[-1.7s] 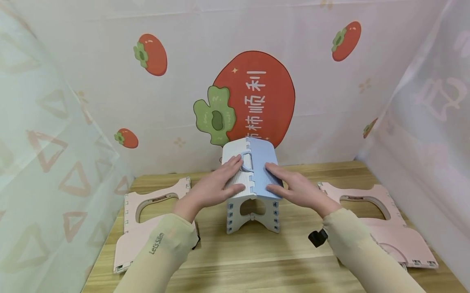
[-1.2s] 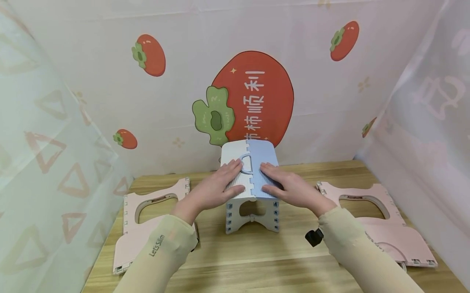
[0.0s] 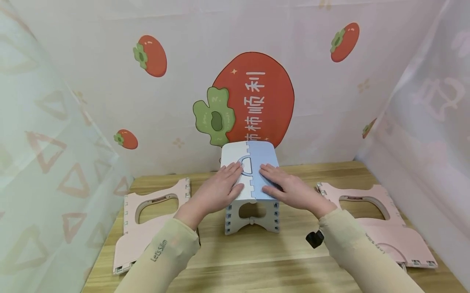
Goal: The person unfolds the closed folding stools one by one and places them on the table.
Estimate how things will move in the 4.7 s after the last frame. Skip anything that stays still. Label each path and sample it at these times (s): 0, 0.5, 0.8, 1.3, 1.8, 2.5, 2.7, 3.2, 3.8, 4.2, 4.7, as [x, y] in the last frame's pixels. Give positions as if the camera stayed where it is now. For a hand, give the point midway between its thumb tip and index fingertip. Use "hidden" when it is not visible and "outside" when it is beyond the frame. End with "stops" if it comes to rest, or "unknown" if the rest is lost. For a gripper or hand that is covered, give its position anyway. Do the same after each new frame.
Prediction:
left hand: [239, 177] [256, 194] [268, 205] [273, 210] [270, 210] [259, 211] [256, 211] [247, 209] [246, 206] [242, 204] [237, 199]
right hand: [258, 180] [264, 173] [265, 167] [262, 166] [264, 168] [267, 172] [268, 173] [269, 174] stops

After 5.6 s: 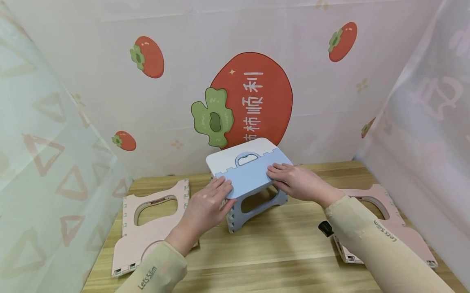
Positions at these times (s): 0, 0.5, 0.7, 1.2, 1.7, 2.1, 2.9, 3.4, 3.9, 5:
blue and white folding stool: [248, 178] [249, 177] [250, 177] [250, 176] [251, 175] [251, 174] [251, 171] stops
left hand: [230, 195] [227, 193] [225, 192] [221, 187] [220, 182] [220, 179] [219, 174] unknown

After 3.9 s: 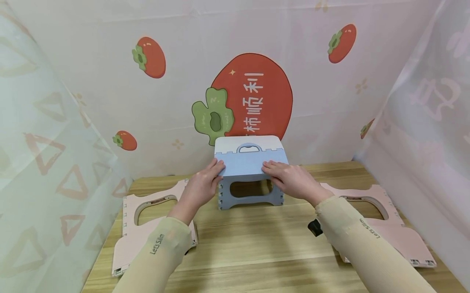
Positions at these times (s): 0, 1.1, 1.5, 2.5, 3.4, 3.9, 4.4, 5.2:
pink folding stool: [153, 227] [153, 227] [153, 227] [153, 227] [156, 228] [156, 228] [156, 230] [157, 237]
left hand: [219, 171] [217, 178] [203, 184] [169, 215] [165, 232] [167, 231] [167, 231] [171, 232]
right hand: [262, 175] [263, 177] [262, 178] [247, 191] [231, 216] [227, 227] [224, 234] [217, 245]

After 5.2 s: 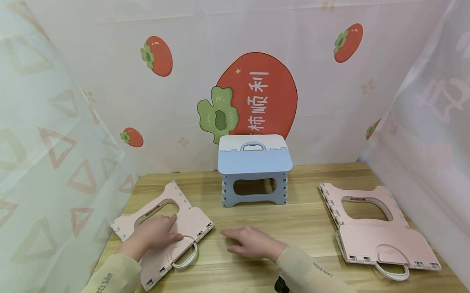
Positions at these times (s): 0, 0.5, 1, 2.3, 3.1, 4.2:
pink folding stool: [162, 232] [162, 235] [164, 237] [168, 241] stops
left hand: [175, 228] [178, 231] [180, 234] [183, 234] [174, 254] [160, 266]

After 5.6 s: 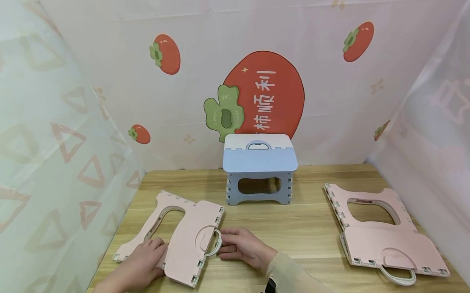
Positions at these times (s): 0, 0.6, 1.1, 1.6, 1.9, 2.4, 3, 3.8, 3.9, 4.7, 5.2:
pink folding stool: [175, 236] [176, 235] [176, 234] [178, 233] [180, 231] [182, 229] [183, 227] [186, 223] [186, 223] [189, 218] [191, 215]
left hand: [165, 262] [163, 265] [164, 264] [164, 261] [165, 259] [169, 255] [169, 253] [171, 250] [171, 249] [175, 245] [179, 244]
right hand: [216, 236] [216, 238] [217, 236] [218, 234] [220, 230] [222, 226] [222, 221] [223, 212] [224, 211] [226, 201] [224, 196]

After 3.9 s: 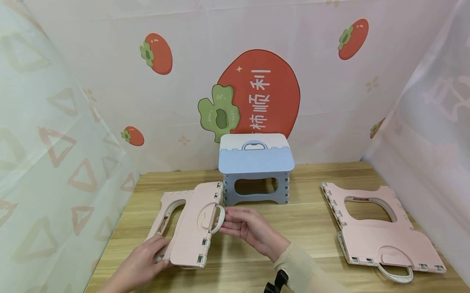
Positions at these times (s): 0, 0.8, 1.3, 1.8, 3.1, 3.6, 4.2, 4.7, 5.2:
pink folding stool: [182, 226] [185, 222] [186, 218] [187, 217] [190, 213] [192, 212] [194, 209] [196, 207] [197, 206]
left hand: [167, 253] [172, 249] [175, 248] [174, 248] [181, 243] [184, 241] [189, 237] [192, 235] [193, 234]
right hand: [220, 213] [222, 203] [220, 198] [220, 197] [216, 191] [213, 191] stops

